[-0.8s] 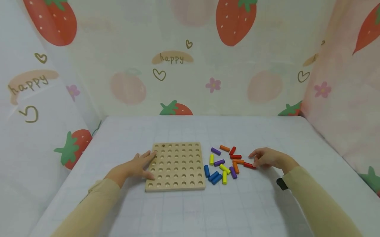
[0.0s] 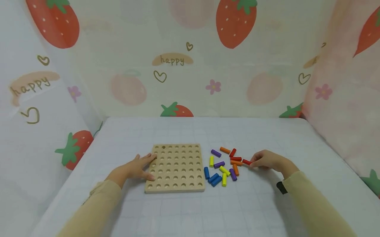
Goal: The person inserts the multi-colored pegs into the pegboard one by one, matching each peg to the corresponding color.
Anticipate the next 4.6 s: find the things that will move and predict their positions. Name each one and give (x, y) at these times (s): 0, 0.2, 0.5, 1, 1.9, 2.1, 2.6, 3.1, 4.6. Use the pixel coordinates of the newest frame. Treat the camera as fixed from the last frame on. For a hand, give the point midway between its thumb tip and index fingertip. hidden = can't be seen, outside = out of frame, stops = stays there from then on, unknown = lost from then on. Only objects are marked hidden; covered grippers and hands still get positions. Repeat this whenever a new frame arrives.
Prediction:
red wooden peg: (248, 163) (246, 161) (248, 159) (235, 144) (211, 138) (207, 142) (199, 144) stops
right hand: (244, 163) (242, 161) (243, 160) (232, 144) (210, 134) (206, 136) (198, 138) (195, 138) (227, 148)

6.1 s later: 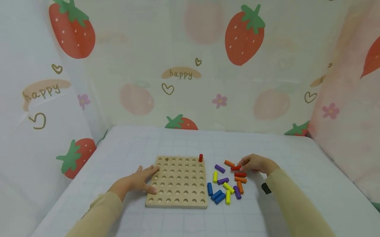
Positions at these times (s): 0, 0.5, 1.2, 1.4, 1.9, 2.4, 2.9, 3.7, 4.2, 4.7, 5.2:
red wooden peg: (236, 168) (236, 164) (226, 147) (223, 146) (215, 145) (206, 148) (199, 151) (195, 157) stops
right hand: (233, 166) (234, 163) (224, 147) (222, 144) (214, 143) (206, 144) (198, 147) (193, 151) (192, 151) (201, 149) (220, 155)

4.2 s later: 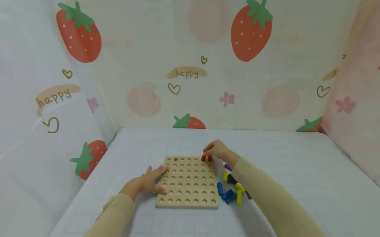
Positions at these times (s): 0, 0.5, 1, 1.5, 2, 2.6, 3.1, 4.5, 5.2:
red wooden peg: (250, 172) (250, 172) (250, 172) (250, 172) (250, 172) (249, 172) (248, 172) (239, 155) (229, 150)
right hand: (200, 151) (210, 148) (229, 154) (241, 163) (246, 169) (245, 170) (245, 170) (236, 155) (227, 148)

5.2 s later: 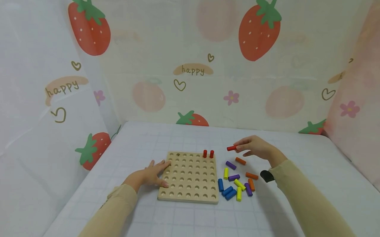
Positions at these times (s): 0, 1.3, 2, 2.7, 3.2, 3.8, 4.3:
red wooden peg: (232, 148) (213, 145) (204, 147) (199, 154) stops
right hand: (229, 146) (212, 142) (203, 141) (197, 147) (197, 147) (198, 146) (216, 142)

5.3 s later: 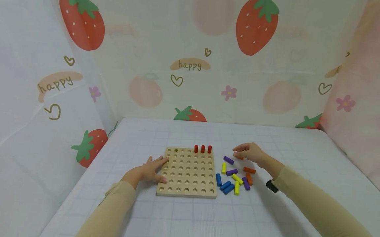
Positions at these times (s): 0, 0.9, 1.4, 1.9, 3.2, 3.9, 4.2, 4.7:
purple wooden peg: (229, 160) (228, 160) (227, 160) (229, 156) (219, 153) (213, 155) stops
right hand: (228, 150) (226, 159) (226, 160) (228, 156) (218, 149) (212, 151) (210, 150) (207, 149)

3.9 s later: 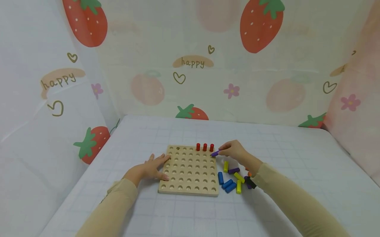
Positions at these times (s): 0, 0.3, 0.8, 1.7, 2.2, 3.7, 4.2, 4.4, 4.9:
purple wooden peg: (234, 170) (234, 170) (234, 170) (234, 170) (234, 170) (233, 166) (229, 155) (227, 151) (217, 148)
right hand: (214, 149) (212, 148) (209, 147) (227, 158) (229, 166) (231, 164) (227, 154) (225, 150) (216, 143)

